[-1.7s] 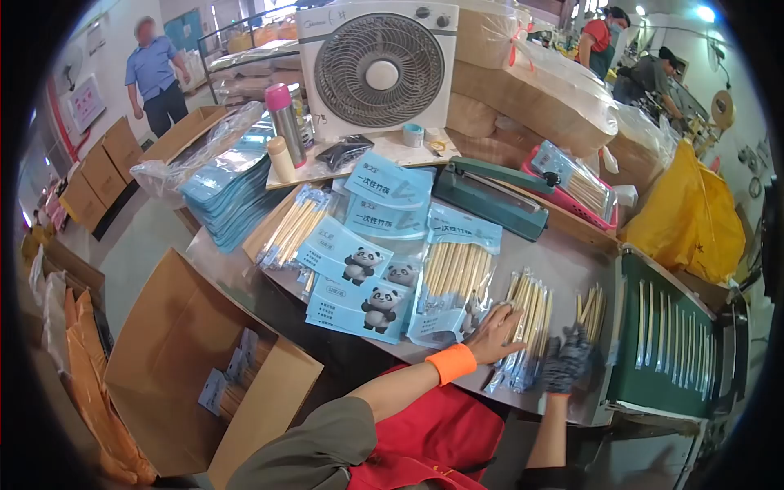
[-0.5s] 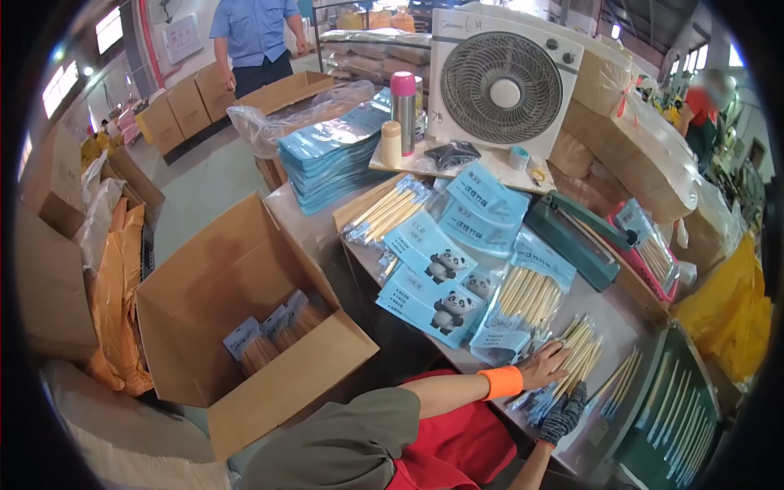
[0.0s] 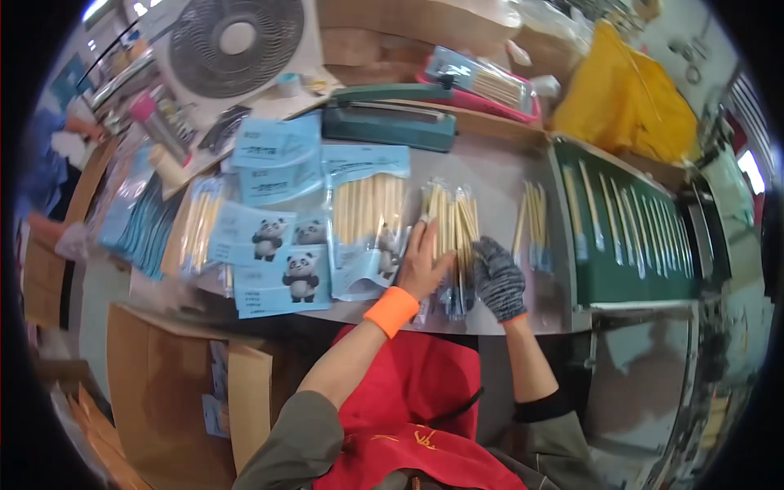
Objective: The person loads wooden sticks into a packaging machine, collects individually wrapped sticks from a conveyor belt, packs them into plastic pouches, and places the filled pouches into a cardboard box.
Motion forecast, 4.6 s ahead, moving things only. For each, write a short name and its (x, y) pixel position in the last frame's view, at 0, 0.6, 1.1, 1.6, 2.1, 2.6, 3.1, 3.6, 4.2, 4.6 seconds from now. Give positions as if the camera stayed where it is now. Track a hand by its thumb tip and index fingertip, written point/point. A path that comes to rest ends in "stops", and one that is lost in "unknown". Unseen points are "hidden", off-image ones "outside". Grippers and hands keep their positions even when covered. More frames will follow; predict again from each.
bundle of wrapped wooden sticks: (448, 249) (461, 246) (468, 251) (471, 242) (473, 243) (475, 244) (422, 326) (403, 388) (396, 391) (392, 385)
left hand: (454, 255)/(439, 224) (449, 254)/(434, 223) (460, 260)/(444, 228) (452, 259)/(441, 223) (458, 258)/(446, 223) (437, 221)/(416, 200) (435, 325)/(405, 283) (427, 374)/(423, 330) (290, 296)/(287, 288) (259, 224)/(259, 221)
right hand: (481, 264)/(481, 249) (508, 255)/(514, 239) (598, 221)/(602, 205) (667, 237)/(677, 242) (630, 223)/(634, 217) (530, 193)/(545, 186) (425, 324)/(441, 298) (419, 348)/(434, 302) (404, 350)/(403, 336) (398, 345)/(397, 329)

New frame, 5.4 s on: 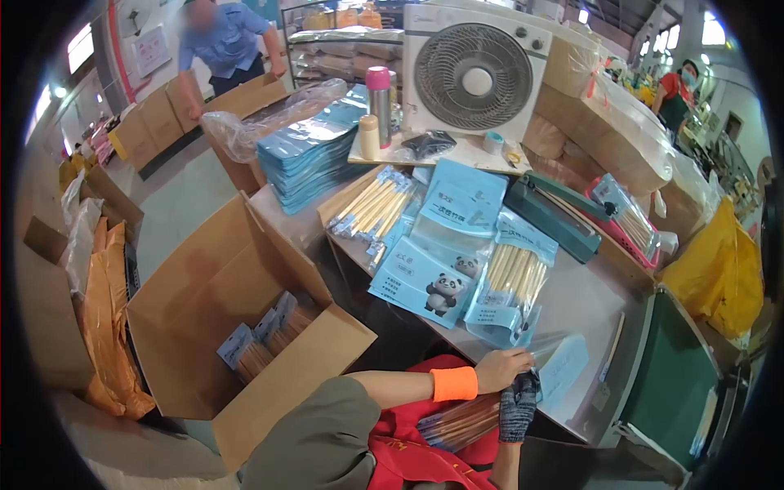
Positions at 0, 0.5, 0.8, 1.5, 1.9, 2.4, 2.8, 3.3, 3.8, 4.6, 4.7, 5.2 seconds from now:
bundle of wrapped wooden sticks: (466, 420) (490, 427) (463, 416) (502, 396) hidden hidden hidden hidden hidden hidden hidden hidden
blue panda pouch filled with sticks: (513, 277) (513, 277) (513, 277) (513, 277) (513, 277) (513, 277) (509, 296) (478, 393) (469, 417) (499, 411) (462, 376) (259, 326)
blue panda pouch: (554, 371) (518, 383) (497, 383) (514, 371) (579, 288) (515, 290) (518, 284) (527, 338) (513, 356) (498, 396) (467, 359) (263, 326)
left hand: (527, 370)/(527, 365) (469, 431)/(488, 431) (434, 407)/(444, 388) (469, 415)/(476, 409) (577, 250)/(578, 249) (482, 290)/(510, 280) (492, 319)/(488, 291) (469, 331)/(477, 350) (471, 390)/(480, 380) (452, 414)/(463, 377) (396, 384)/(411, 354) (239, 316)/(253, 316)
right hand: (507, 385)/(516, 373) (483, 424)/(504, 413) (484, 427)/(499, 420) (468, 436)/(477, 438) (625, 302)/(631, 302) (549, 322)/(553, 322) (529, 329)/(543, 319) (508, 425)/(504, 423) (521, 415)/(548, 396) (449, 474)/(453, 450) (440, 468)/(442, 432) (401, 422)/(399, 404)

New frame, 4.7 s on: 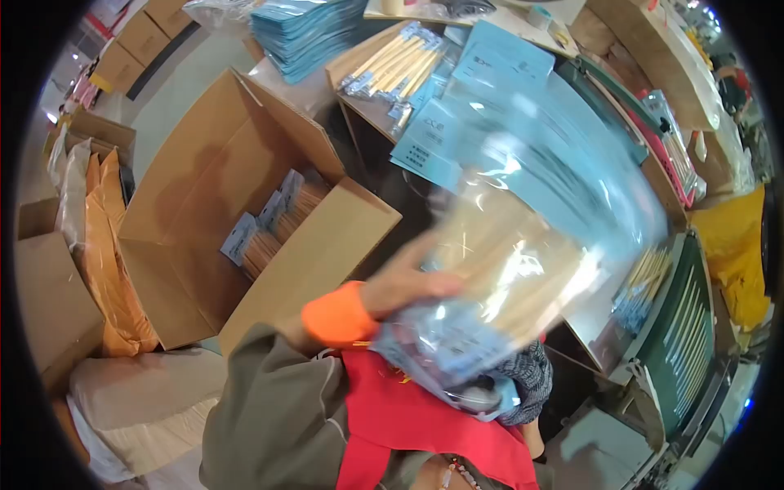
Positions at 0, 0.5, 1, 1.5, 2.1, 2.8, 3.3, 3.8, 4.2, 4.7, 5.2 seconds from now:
blue panda pouch filled with sticks: (508, 279) (258, 214) hidden hidden hidden hidden hidden hidden hidden hidden hidden
blue panda pouch: (514, 257) (262, 213) hidden hidden hidden hidden hidden hidden hidden hidden hidden
bundle of wrapped wooden sticks: (644, 288) (644, 288) (644, 288) (639, 283) (600, 218) (588, 215) (586, 214) (593, 225) (594, 231) (601, 226) (594, 245)
left hand: (437, 292)/(454, 247) (235, 208)/(251, 205) (279, 187)/(281, 186) (611, 248)/(615, 226) (596, 231)/(599, 201) (574, 204)/(579, 194) (570, 208)/(571, 201) (583, 231)/(593, 205) (579, 222)/(585, 200) (582, 226)/(589, 199) (594, 226)/(590, 185)
right hand: (479, 401)/(487, 357) (430, 331)/(429, 308) (540, 322)/(550, 310) (618, 316)/(640, 317) (585, 259)/(602, 247) (574, 257)/(589, 242) (566, 257)/(583, 238) (640, 275)/(651, 279) (630, 274)/(648, 261) (683, 355)/(685, 356) (650, 271)/(658, 269)

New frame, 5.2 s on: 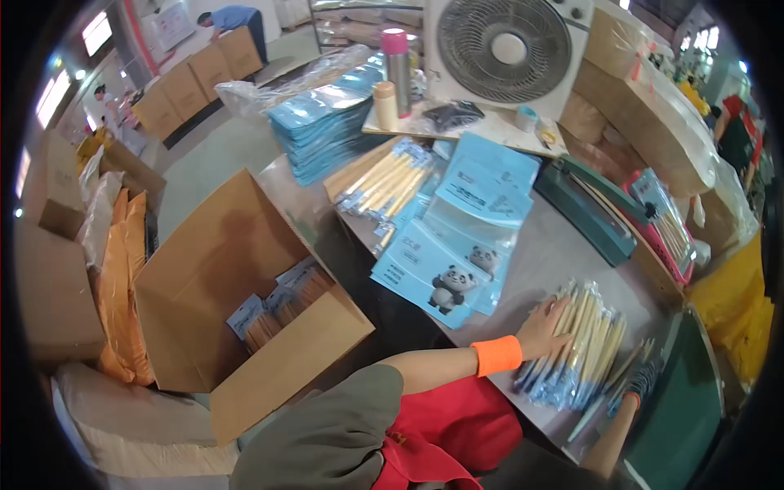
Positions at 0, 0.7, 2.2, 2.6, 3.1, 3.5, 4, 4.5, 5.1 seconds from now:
bundle of wrapped wooden sticks: (576, 347) (484, 415) (455, 430) (464, 408) (466, 410) (554, 336) hidden hidden hidden
blue panda pouch: (458, 230) (458, 230) (532, 326) (503, 380) (505, 370) (553, 330) (536, 357) (521, 379) (547, 304)
left hand: (566, 334)/(562, 294) (493, 419)/(497, 370) (505, 375)/(508, 371) (453, 415)/(461, 408) (426, 417)/(418, 403) (508, 358)/(492, 350) (550, 467)/(656, 286) (620, 356)/(629, 102) (538, 388)/(562, 370)
right hand: (644, 360)/(653, 356) (486, 421)/(503, 410) (495, 397)/(506, 379) (462, 434)/(473, 423) (485, 425)/(490, 412) (556, 398)/(558, 392) (542, 409)/(548, 404) (537, 405)/(545, 401) (535, 401)/(557, 390)

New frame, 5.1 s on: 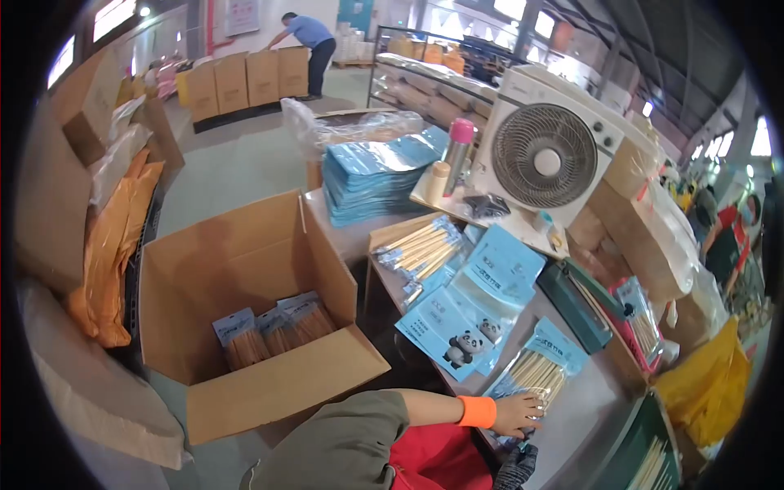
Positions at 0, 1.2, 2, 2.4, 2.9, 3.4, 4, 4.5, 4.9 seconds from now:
blue panda pouch: (534, 374) (528, 350) stops
bundle of wrapped wooden sticks: hidden (594, 440) (574, 414) (565, 412) (566, 406) stops
left hand: (520, 438)/(542, 425) (528, 427)/(541, 408) (549, 424)/(556, 413) (551, 427)/(559, 412) stops
right hand: (518, 447)/(537, 439) (563, 449)/(575, 447) (584, 439)/(597, 434) (561, 439)/(578, 434) (551, 435)/(568, 427) (551, 435)/(568, 427) (551, 435)/(567, 428) (552, 434)/(567, 428) (541, 427)/(565, 421)

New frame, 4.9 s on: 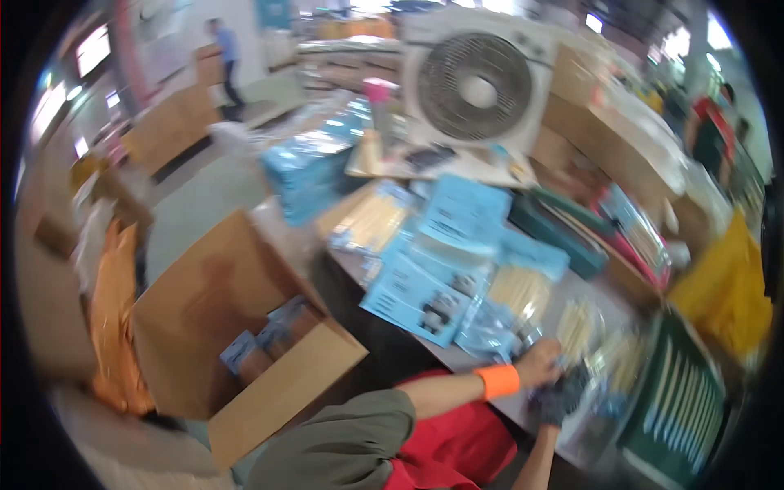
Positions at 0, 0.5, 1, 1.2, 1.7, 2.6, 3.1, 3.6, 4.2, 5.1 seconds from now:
bundle of wrapped wooden sticks: (573, 343) (578, 353) (568, 358) (572, 364) (572, 364) (581, 369) (553, 371) (468, 433) (445, 433) (453, 456)
blue panda pouch: (439, 260) (439, 260) (439, 260) (439, 260) (439, 260) (439, 260) (439, 260) (439, 260) (439, 273) (570, 387)
left hand: (557, 369)/(562, 349) (559, 368)/(571, 344) (561, 352)/(564, 339) (562, 366)/(565, 344) (562, 370)/(572, 340) (564, 356)/(564, 324) (578, 335)/(573, 328) (486, 437)/(492, 401) (416, 302)/(420, 289) (518, 406)/(526, 393)
right hand: (550, 375)/(575, 363) (621, 366)/(636, 364) (571, 370)/(588, 362) (614, 382)/(627, 369) (650, 373)/(658, 368) (634, 352)/(645, 348) (577, 345)/(575, 344) (498, 430)/(517, 410) (476, 417)/(481, 397) (494, 448)/(500, 435)

